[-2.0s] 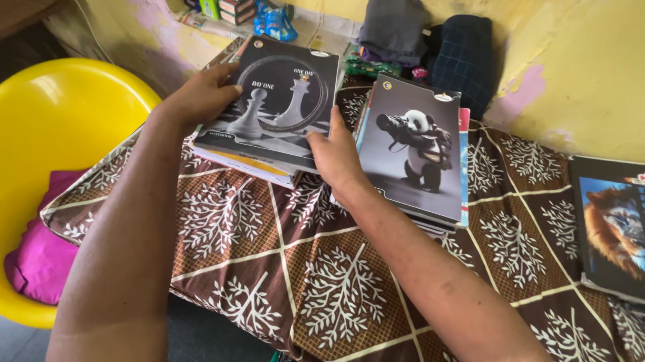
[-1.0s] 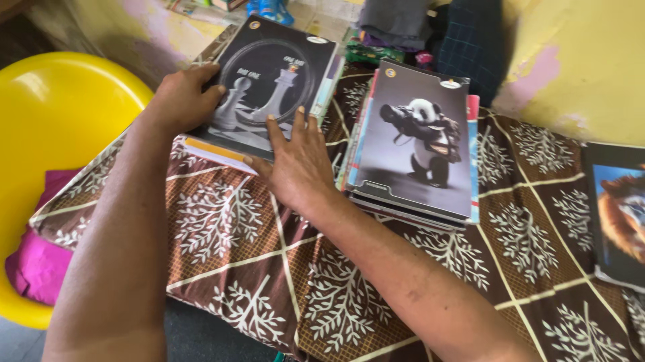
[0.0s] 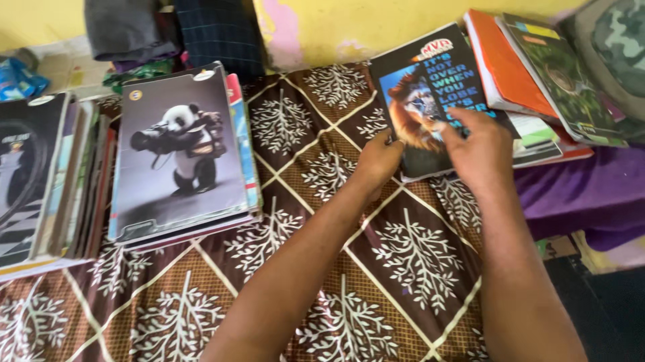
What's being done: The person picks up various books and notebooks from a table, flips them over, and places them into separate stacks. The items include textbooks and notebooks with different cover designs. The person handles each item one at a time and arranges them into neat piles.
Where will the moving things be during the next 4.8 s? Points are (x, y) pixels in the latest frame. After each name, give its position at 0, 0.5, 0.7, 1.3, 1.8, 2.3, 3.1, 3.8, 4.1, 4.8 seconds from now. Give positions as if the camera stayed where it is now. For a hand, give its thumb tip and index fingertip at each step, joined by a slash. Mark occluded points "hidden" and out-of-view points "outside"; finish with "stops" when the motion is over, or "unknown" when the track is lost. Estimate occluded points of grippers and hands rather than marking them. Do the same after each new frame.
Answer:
black lion-cover notebook: (438, 101) (432, 103) (426, 83) (350, 77) (393, 102) (440, 110) (387, 92) (313, 80) (205, 115) (185, 134)
left hand: (401, 142)/(393, 130) (401, 119)/(398, 110) (391, 107)/(390, 89) (281, 137)/(285, 120) (347, 172)/(341, 134) (512, 249)/(512, 181) (332, 164)/(311, 126) (242, 154)/(216, 114) (135, 150)/(114, 113) (124, 156)/(123, 127)
right hand: (441, 129)/(454, 109) (416, 157)/(434, 120) (443, 123)/(483, 94) (394, 133)/(390, 115) (409, 121)/(437, 97) (416, 129)/(400, 114) (453, 103)/(484, 61) (383, 83)/(388, 29) (261, 102)/(252, 72) (236, 123)/(242, 95)

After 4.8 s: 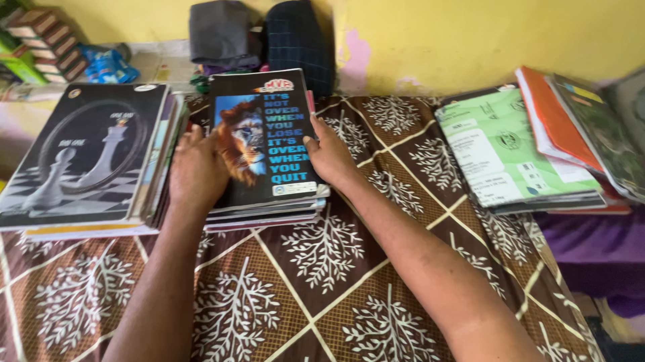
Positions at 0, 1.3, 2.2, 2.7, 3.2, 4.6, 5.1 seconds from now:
blue flower-cover notebook: (605, 136) outside (422, 107) (438, 134) (374, 120) (275, 132) (275, 132)
orange-covered book: (552, 121) (552, 121) (552, 121) (552, 121) (552, 121) (552, 121) (585, 107)
left hand: (217, 150)/(220, 126) (565, 167)/(571, 139) (375, 158)/(382, 146) (503, 240)/(458, 162) (333, 176)/(320, 123) (341, 140)/(341, 111) (534, 151)/(521, 142)
right hand: (308, 136)/(315, 113) outside (499, 180)/(499, 151) (424, 170)/(400, 150) (413, 143)/(413, 117) (488, 122)/(523, 90) (549, 139)/(565, 116)

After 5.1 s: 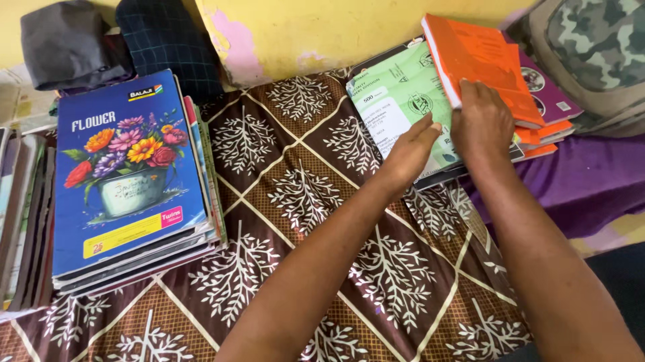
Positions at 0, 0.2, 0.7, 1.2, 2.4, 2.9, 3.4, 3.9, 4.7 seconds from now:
orange-covered book: (484, 68) (490, 72) (474, 74) (286, 135) (324, 214) (174, 285) (221, 188) (179, 201) outside
left hand: (437, 126)/(430, 115) (427, 126)/(422, 119) (374, 124)/(388, 120) (225, 167)/(236, 145) (231, 244)/(230, 196) (179, 247)/(214, 217) (111, 210)/(135, 193) outside outside
right hand: (457, 109)/(466, 81) (475, 102)/(481, 77) (605, 95)/(616, 73) (384, 193)/(378, 167) (309, 196)/(299, 176) outside/(100, 336) (231, 340)/(246, 206) (184, 208)/(122, 209) (10, 174)/outside

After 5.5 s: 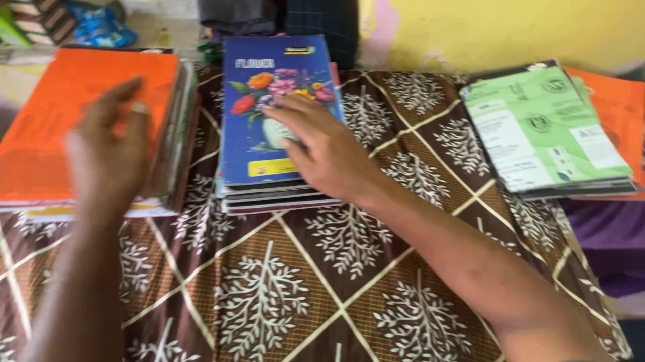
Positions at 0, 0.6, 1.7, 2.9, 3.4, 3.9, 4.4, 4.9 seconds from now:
book in green paper wrapper: (544, 129) (537, 117) (448, 135) (507, 163) (441, 150) (308, 105) (284, 104) (292, 106)
left hand: (140, 108)/(137, 82) (474, 151)/(461, 144) (439, 149)/(446, 129) (426, 135)/(432, 95) (382, 125)/(384, 85) (247, 91)/(242, 51) (235, 104)/(221, 78) (245, 104)/(231, 71)
right hand: (284, 143)/(268, 108) (497, 180)/(511, 145) (504, 150)/(495, 140) (555, 158)/(566, 144) (511, 163)/(511, 116) (362, 94)/(365, 56) (331, 95)/(339, 67) (340, 104)/(355, 74)

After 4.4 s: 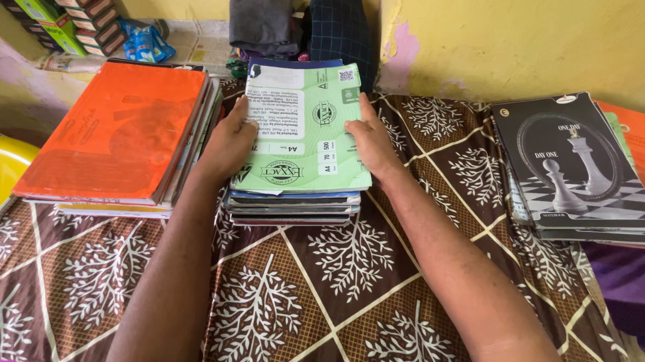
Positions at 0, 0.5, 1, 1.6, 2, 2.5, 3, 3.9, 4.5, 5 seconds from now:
black chess-cover notebook: (569, 159) (569, 159) (579, 164) (573, 166) (499, 173) (466, 158) (509, 166) (542, 136) (305, 84) (179, 104)
left hand: (254, 123)/(244, 97) (263, 125)/(253, 93) (478, 195)/(478, 171) (480, 195)/(480, 189) (494, 174)/(493, 173) (448, 186)/(458, 172) (613, 266)/(557, 174) (496, 198)/(489, 149) (233, 115)/(229, 84) (97, 120)/(84, 123)
right hand: (349, 121)/(361, 94) (356, 132)/(375, 102) (514, 210)/(541, 179) (552, 210)/(554, 204) (499, 218)/(504, 207) (531, 198)/(521, 182) (547, 196)/(522, 168) (610, 192)/outside (365, 136)/(377, 88) (201, 121)/(201, 95)

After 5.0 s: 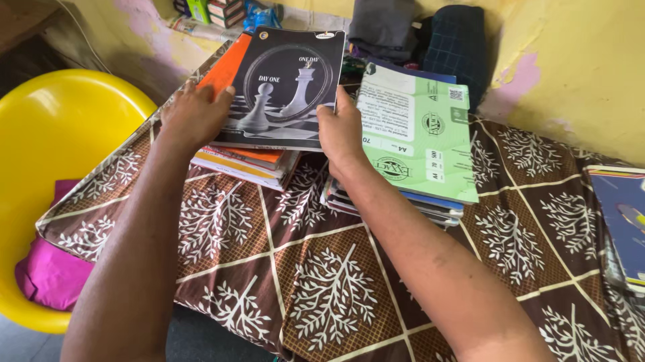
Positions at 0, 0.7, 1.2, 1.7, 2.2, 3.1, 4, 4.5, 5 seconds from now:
black chess-cover notebook: (282, 88) (257, 90) (232, 98) stops
tennis and goldfish cover notebook: (623, 221) (623, 221) (623, 221) outside outside (594, 205) (617, 225) (587, 197) (495, 161)
left hand: (231, 89)/(213, 89) (205, 98)/(193, 84) (376, 115)/(377, 95) (598, 245)/(595, 235) (592, 224)/(578, 222) (555, 216)/(558, 196) (544, 212)/(569, 183) (534, 197)/(545, 161) (459, 153)/(453, 112)
right hand: (319, 108)/(322, 84) (284, 125)/(307, 97) (479, 192)/(495, 160) (610, 260)/outside outside outside outside (641, 246)/outside (556, 171)/(569, 135)

